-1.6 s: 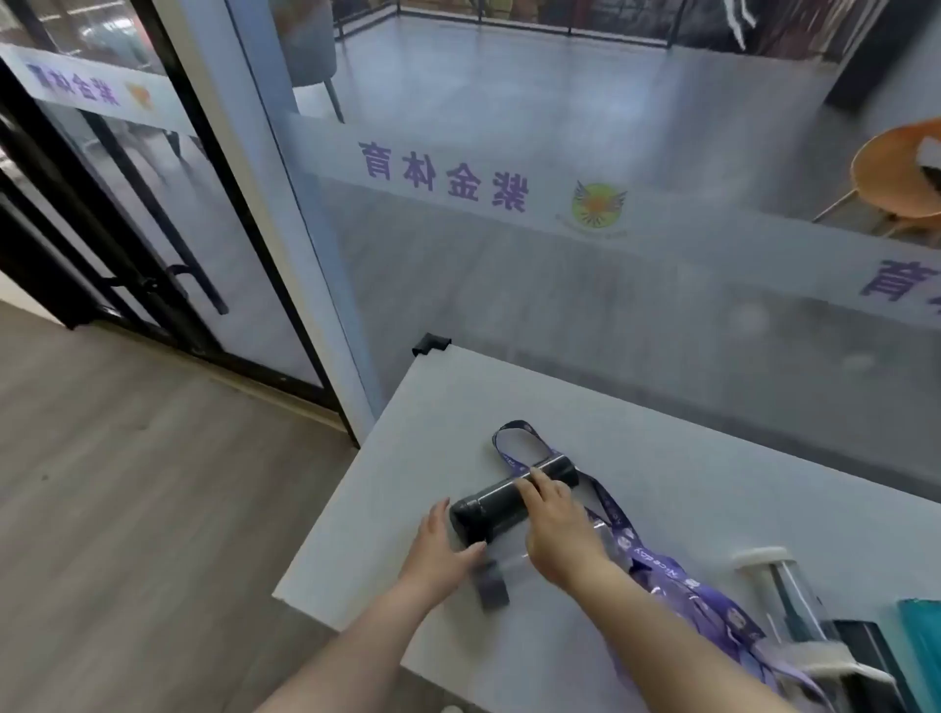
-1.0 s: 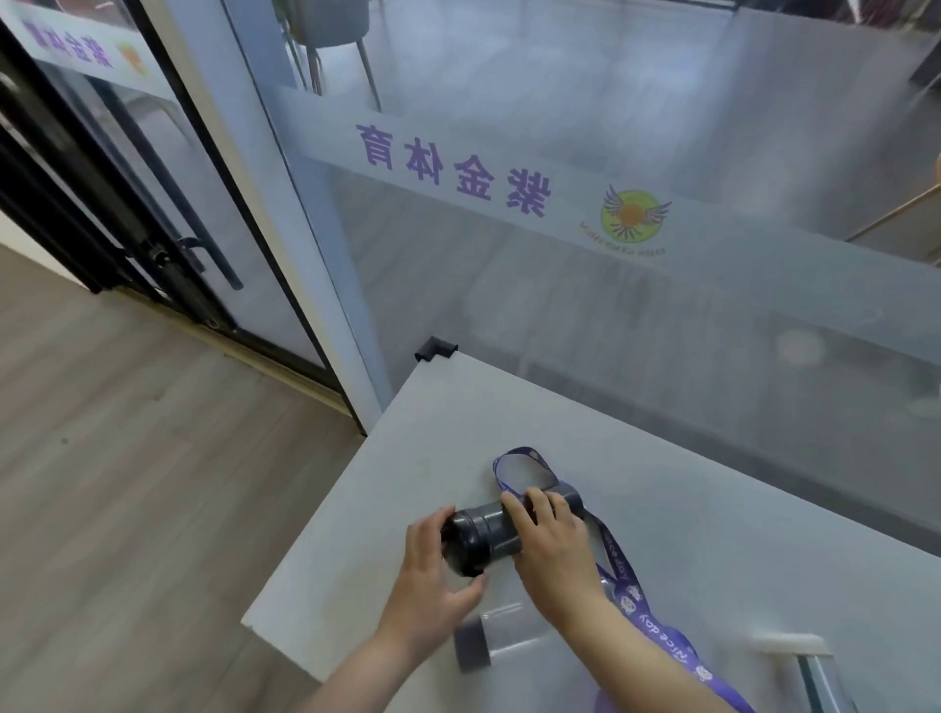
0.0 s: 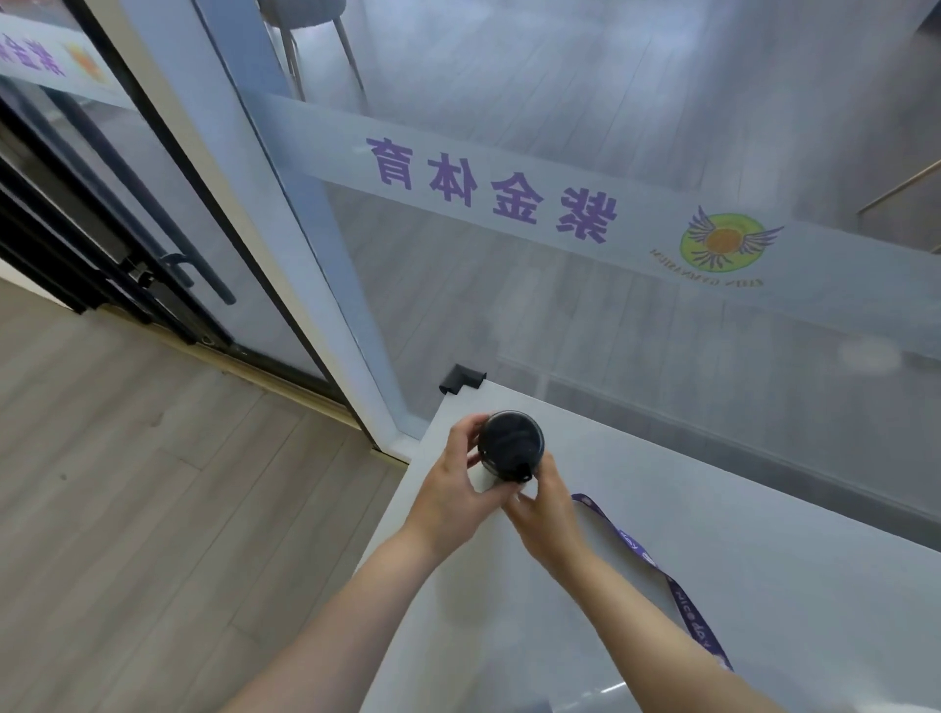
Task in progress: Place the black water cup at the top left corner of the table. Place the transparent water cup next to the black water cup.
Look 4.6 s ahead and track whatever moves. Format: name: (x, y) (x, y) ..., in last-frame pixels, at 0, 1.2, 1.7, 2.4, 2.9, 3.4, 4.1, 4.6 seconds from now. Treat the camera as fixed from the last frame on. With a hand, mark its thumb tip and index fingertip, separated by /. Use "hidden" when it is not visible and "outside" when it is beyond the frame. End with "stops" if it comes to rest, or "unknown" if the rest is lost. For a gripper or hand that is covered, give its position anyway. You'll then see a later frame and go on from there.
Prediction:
black water cup: (509, 453) (492, 370) stops
transparent cup with gray lid: (595, 698) (595, 698) (595, 698) outside outside outside (578, 617) (567, 481)
left hand: (518, 482)/(494, 419) (484, 423)/(467, 386) (496, 574)/(497, 540) outside/(551, 701) outside outside (582, 664)/(582, 605) (563, 509)/(558, 457)
right hand: (497, 486)/(509, 444) (527, 442)/(549, 403) (598, 632)/(587, 587) outside outside/(614, 681) outside/(589, 686) (549, 644)/(573, 585) (543, 508)/(565, 471)

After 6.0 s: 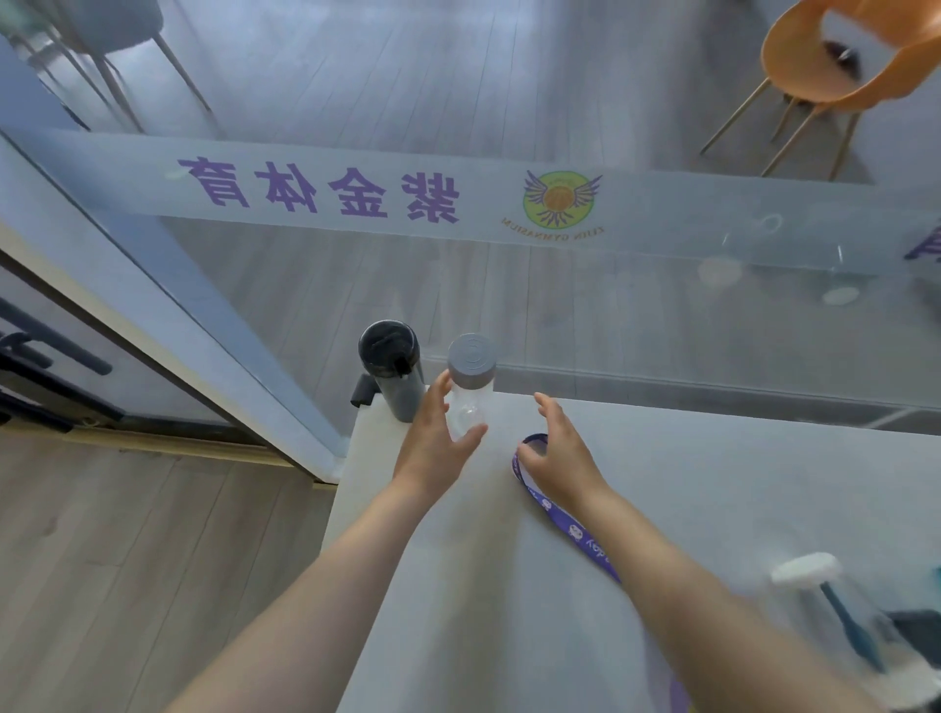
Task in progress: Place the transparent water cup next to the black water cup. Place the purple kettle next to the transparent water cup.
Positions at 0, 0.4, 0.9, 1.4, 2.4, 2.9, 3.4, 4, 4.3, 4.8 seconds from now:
purple kettle with lanyard: outside outside outside outside outside outside outside outside outside (671, 628)
left hand: (484, 422)/(449, 371) (487, 416)/(441, 378) (480, 415)/(448, 383) (547, 580)/(530, 545) outside/(727, 695) outside/(655, 700) outside outside outside (677, 679)/(623, 604)
right hand: (525, 444)/(538, 395) (587, 500)/(599, 447) (596, 518)/(606, 464) (747, 659)/(748, 599) outside outside (799, 691)/(773, 686) outside outside (689, 665)/(718, 610)

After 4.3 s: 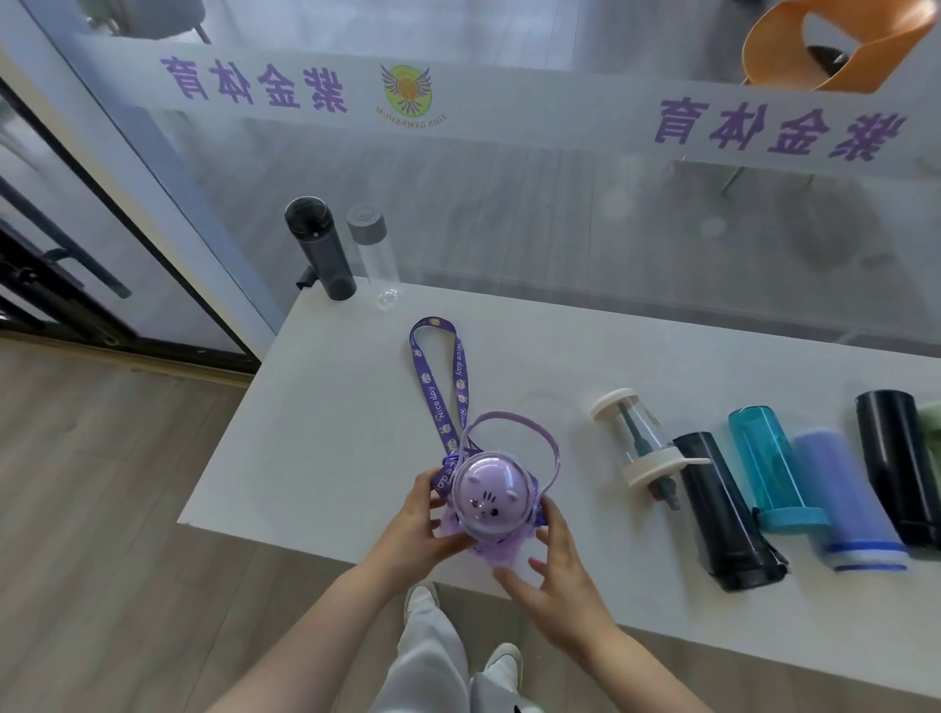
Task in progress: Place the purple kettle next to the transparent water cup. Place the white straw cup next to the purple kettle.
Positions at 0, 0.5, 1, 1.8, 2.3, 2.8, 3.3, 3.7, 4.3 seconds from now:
purple kettle with lanyard: (493, 504) (473, 401) (479, 314) (459, 284) stops
left hand: (487, 537)/(455, 469) (469, 429)/(440, 382) (469, 332)/(450, 295) (454, 298)/(431, 277) (450, 305)/(417, 273) (462, 368)/(444, 341) (613, 488)/(598, 448) (669, 496)/(637, 436) (637, 472)/(627, 429)
right hand: (493, 569)/(535, 493) (480, 422)/(505, 386) (477, 327)/(504, 305) (456, 298)/(481, 273) (454, 300)/(485, 278) (544, 380)/(566, 342) (708, 513)/(725, 464) (700, 502)/(715, 449) (672, 457)/(668, 448)

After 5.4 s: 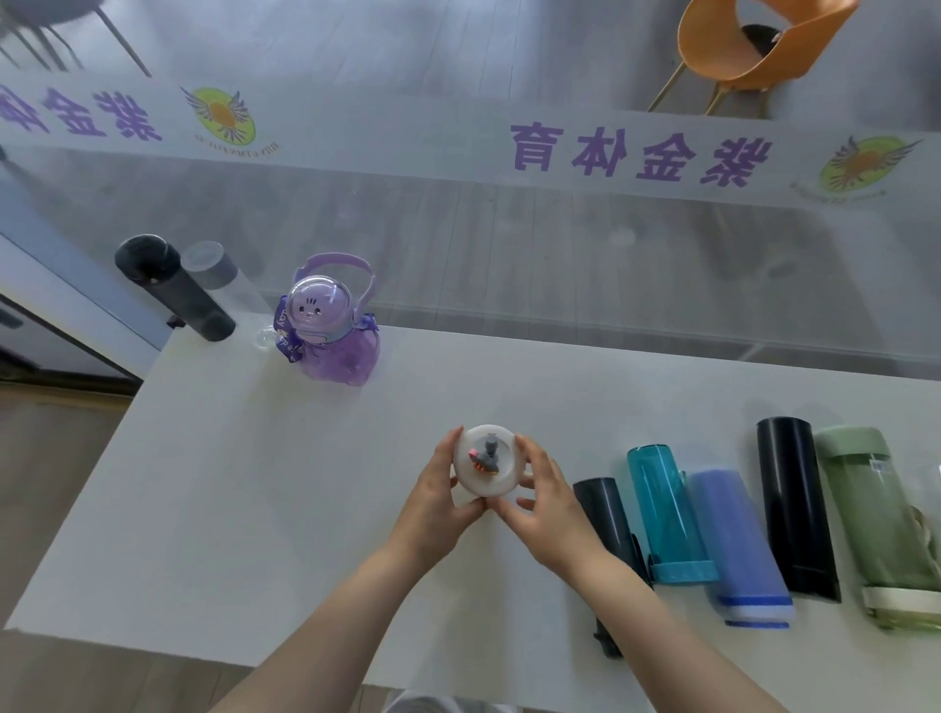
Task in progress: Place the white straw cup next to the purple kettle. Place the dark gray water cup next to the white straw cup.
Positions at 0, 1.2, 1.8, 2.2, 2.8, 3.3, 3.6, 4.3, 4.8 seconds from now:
white straw cup: (488, 462) (436, 336) stops
dark gray cup with strap: (613, 544) (613, 544) (613, 544) (613, 544) (621, 566) (638, 576) (644, 578) (636, 514) (597, 454)
left hand: (490, 499)/(466, 432) (441, 357)/(411, 322) (438, 396)/(406, 358) (504, 499)/(497, 469) (621, 618)/(589, 542) (583, 592)/(612, 549) (620, 601)/(613, 528) (635, 553)/(608, 493) (596, 491)/(585, 454)
right hand: (487, 493)/(514, 434) (436, 344)/(449, 301) (507, 392)/(517, 353) (635, 517)/(623, 492) (622, 650)/(646, 568) (654, 628)/(653, 556) (667, 559)/(655, 547) (632, 553)/(644, 470) (594, 480)/(610, 410)

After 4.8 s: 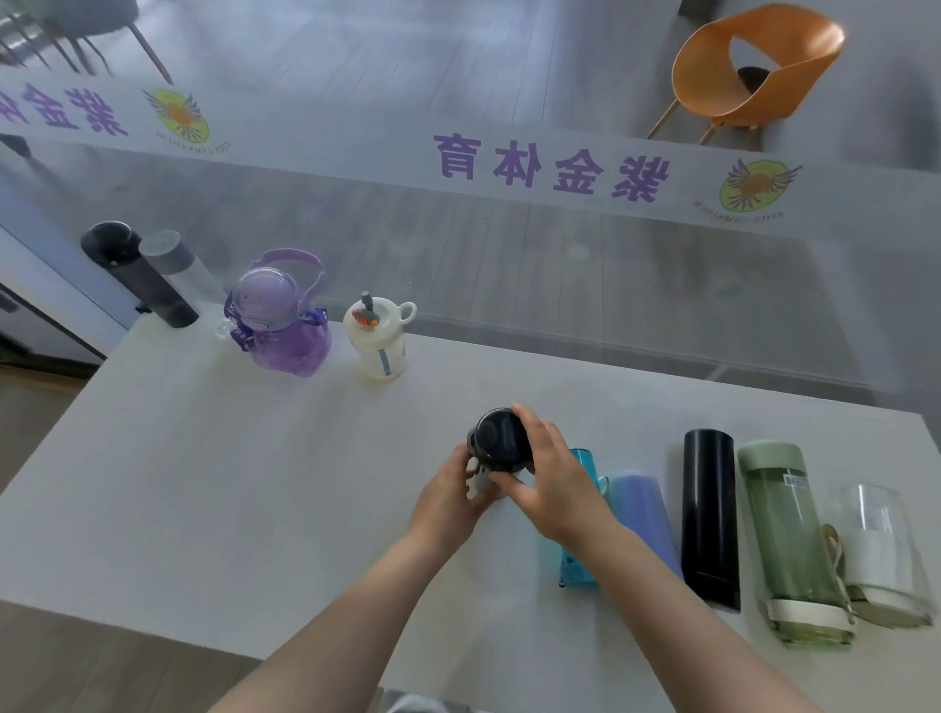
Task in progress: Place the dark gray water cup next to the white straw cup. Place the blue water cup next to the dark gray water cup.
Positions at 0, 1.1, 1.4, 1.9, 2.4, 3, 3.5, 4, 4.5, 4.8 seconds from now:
dark gray cup with strap: (500, 445) (459, 328) (455, 326) (460, 334) stops
teal blue water cup: (582, 507) (582, 507) (582, 507) (582, 507) (582, 507) (582, 507) (580, 518) (589, 527) (592, 509) (597, 507)
left hand: (503, 484)/(494, 447) (467, 358)/(452, 342) (467, 356)/(443, 343) (461, 361)/(433, 337) (480, 440)/(478, 422) (577, 573)/(565, 527) (585, 589)/(570, 534) (576, 531)/(577, 511) (591, 472)/(585, 479) (592, 467)/(589, 487)
right hand: (492, 469)/(514, 404) (457, 340)/(464, 286) (458, 339)/(456, 282) (466, 340)/(474, 273) (585, 437)/(579, 415) (617, 585)/(614, 525) (627, 624)/(600, 561) (618, 542)/(607, 501) (591, 551)/(609, 471) (593, 536)/(614, 466)

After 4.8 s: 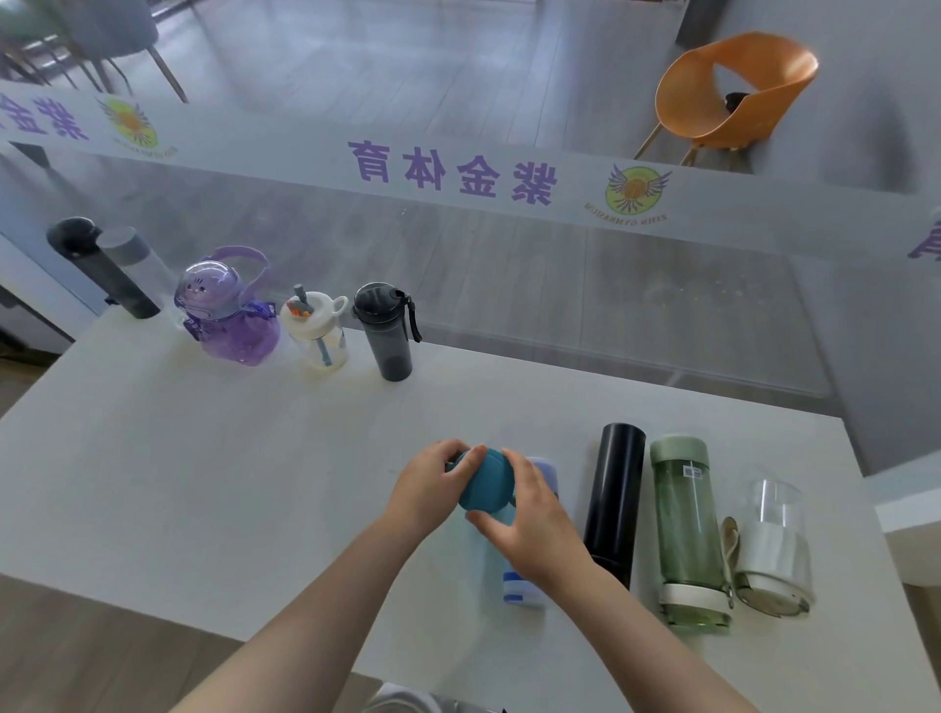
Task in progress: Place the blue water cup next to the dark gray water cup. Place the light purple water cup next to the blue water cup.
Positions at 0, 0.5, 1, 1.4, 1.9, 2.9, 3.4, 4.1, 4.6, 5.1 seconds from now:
teal blue water cup: (485, 484) (491, 478) (481, 477) (473, 445) (462, 367) (460, 338) stops
left hand: (479, 445)/(478, 465) (452, 490)/(451, 453) (483, 512)/(457, 447) (472, 471)/(456, 417) (458, 376)/(447, 337) (455, 346)/(440, 310) (440, 409)/(431, 386) (527, 589)/(509, 535) (534, 594)/(519, 530) (523, 538)/(525, 509)
right hand: (468, 507)/(500, 445) (477, 500)/(511, 443) (488, 502)/(503, 456) (479, 469)/(487, 423) (466, 376)/(474, 341) (466, 336)/(485, 314) (533, 440)/(543, 411) (538, 598)/(568, 549) (540, 578)/(570, 546) (546, 559)/(562, 520)

